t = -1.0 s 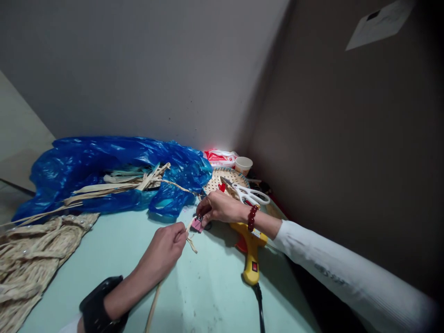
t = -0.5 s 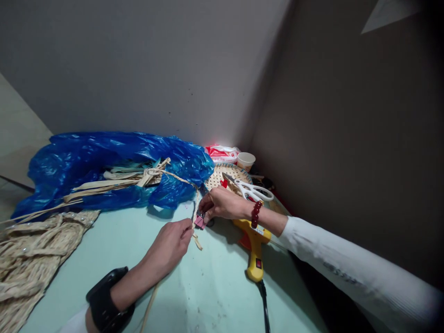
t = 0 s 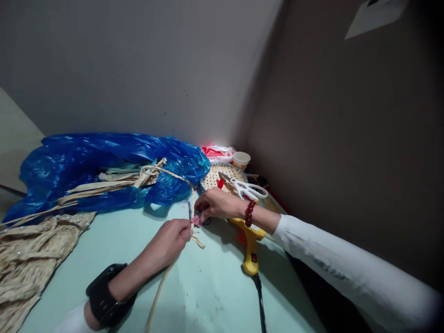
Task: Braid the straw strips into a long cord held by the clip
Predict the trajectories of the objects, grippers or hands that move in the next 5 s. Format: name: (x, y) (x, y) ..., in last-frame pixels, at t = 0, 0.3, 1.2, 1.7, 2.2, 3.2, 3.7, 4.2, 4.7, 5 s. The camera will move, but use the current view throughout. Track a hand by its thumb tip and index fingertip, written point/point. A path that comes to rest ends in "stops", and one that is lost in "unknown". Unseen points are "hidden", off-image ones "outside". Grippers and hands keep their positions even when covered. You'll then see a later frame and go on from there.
wide straw strip: hidden (287, 221) (287, 221) (287, 221) (287, 221) (295, 217) (242, 247) (231, 250) (221, 254) (215, 258)
left hand: (194, 230)/(186, 239) (196, 238)/(186, 249) (200, 241)/(187, 250) (202, 242)/(192, 250) (204, 241)/(193, 251) (205, 242)/(194, 256) (203, 242)/(194, 254) (203, 241)/(196, 253) (202, 241)/(200, 244) (202, 240)/(192, 232)
right hand: (200, 223)/(198, 217) (199, 226)/(197, 222) (202, 242)/(196, 244) (202, 241)/(200, 242) (203, 251)/(203, 246) (307, 224)/(302, 226) (228, 229)/(236, 234) (219, 230)/(219, 240) (217, 234)/(221, 236) (211, 242)/(218, 242)

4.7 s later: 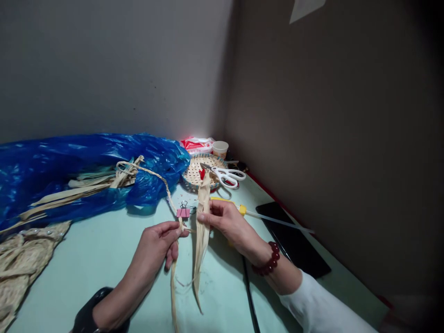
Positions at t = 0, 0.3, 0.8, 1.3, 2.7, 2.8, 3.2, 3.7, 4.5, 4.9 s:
braided straw cord: (171, 200) (171, 200) (170, 199) (168, 189) (166, 192) (166, 191) (164, 192) (168, 200) stops
wide straw strip: (202, 233) (198, 238) (192, 246) (190, 251) (188, 253) (188, 252) (183, 239) (293, 187) (194, 236) (189, 233)
narrow straw strip: hidden hidden hidden hidden hidden (364, 96) (265, 212) stops
left hand: (186, 227)/(186, 231) (185, 226)/(176, 222) (190, 229)/(187, 235) (190, 230)/(185, 236) (189, 230)/(186, 236) (189, 230)/(185, 238) (188, 227)/(181, 238) (182, 229)/(184, 232) stops
right hand: (196, 217)/(201, 219) (193, 226)/(200, 225) (193, 228)/(195, 230) (192, 227)/(190, 232) unknown

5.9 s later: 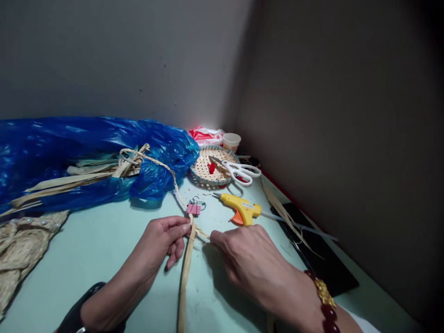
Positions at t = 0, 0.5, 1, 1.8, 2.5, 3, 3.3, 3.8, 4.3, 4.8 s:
wide straw strip: (205, 237) (204, 236) (204, 228) (262, 327) (258, 321) (255, 316) (242, 300) (238, 301) (247, 303) (243, 293)
left hand: (193, 225)/(194, 226) (193, 224)/(193, 223) (193, 224)/(194, 223) (195, 226)/(196, 226) (203, 226)/(197, 234) (199, 226)/(199, 227) (190, 227)/(192, 237) (190, 226)/(192, 233) (191, 230)/(192, 240) (192, 236)/(202, 235)
right hand: (231, 253)/(226, 258) (224, 255)/(229, 267) (214, 236)/(209, 246) (204, 228)/(201, 229) (204, 233)/(199, 238) (199, 225)/(198, 237) (202, 225)/(200, 232) (200, 228)/(200, 234) stops

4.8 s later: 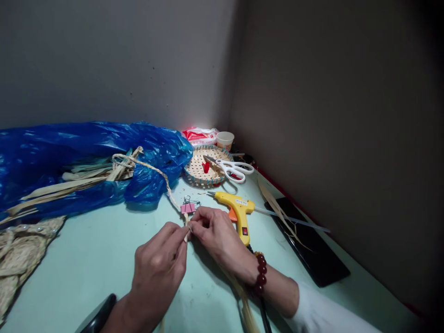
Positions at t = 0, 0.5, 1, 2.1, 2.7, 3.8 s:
wide straw strip: (236, 287) (237, 277) (237, 279) hidden (193, 235) (188, 285)
left hand: (186, 235)/(195, 233) (179, 238)/(193, 232) (196, 227)/(191, 227) (191, 228)/(186, 237) (192, 226)/(188, 235) (188, 231)/(185, 246)
right hand: (194, 224)/(191, 233) (193, 222)/(193, 227) (195, 223)/(194, 231) (202, 238)/(197, 237) (185, 263)/(179, 261) (192, 227)/(192, 234)

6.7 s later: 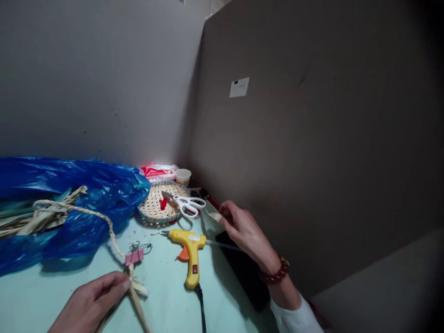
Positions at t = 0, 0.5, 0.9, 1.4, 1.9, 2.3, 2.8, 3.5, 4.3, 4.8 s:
wide straw strip: (105, 319) outside outside outside outside outside outside outside outside outside
narrow straw strip: (222, 220) (184, 265) (170, 268) (171, 266) (131, 312) (191, 314) (182, 320) outside (135, 279) (136, 278)
right hand: (224, 220)/(220, 217) (186, 272)/(181, 248) (174, 261)/(172, 238) (186, 264)/(171, 258) (137, 320)/(137, 317) (141, 269)/(140, 287) (147, 264)/(144, 288) (143, 277)/(141, 285) (149, 272)/(142, 285) (143, 275)/(145, 281)

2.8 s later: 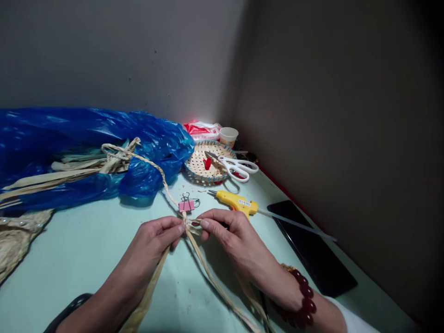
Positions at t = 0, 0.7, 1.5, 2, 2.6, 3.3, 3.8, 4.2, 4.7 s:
wide straw strip: (150, 289) (153, 286) (145, 297) (156, 291) (139, 320) (167, 302) (161, 304) (156, 306) (155, 313)
narrow straw strip: (244, 282) (247, 307) (190, 228) (191, 227) hidden hidden (194, 268) (251, 323) (223, 298)
left hand: (188, 225)/(185, 238) (191, 229)/(185, 238) (190, 227)/(178, 239) (190, 225)/(180, 239) (188, 230)/(182, 247) (194, 233)/(185, 241) (189, 235)/(185, 240) (187, 231)/(186, 242) (185, 233)/(186, 246)
right hand: (202, 218)/(201, 239) (198, 228)/(196, 235) (202, 225)/(197, 235) (197, 226)/(200, 232) (197, 228)/(197, 237) (184, 274)/(176, 259) (187, 242)/(190, 241) (195, 237)/(202, 252) (189, 228)/(187, 247)

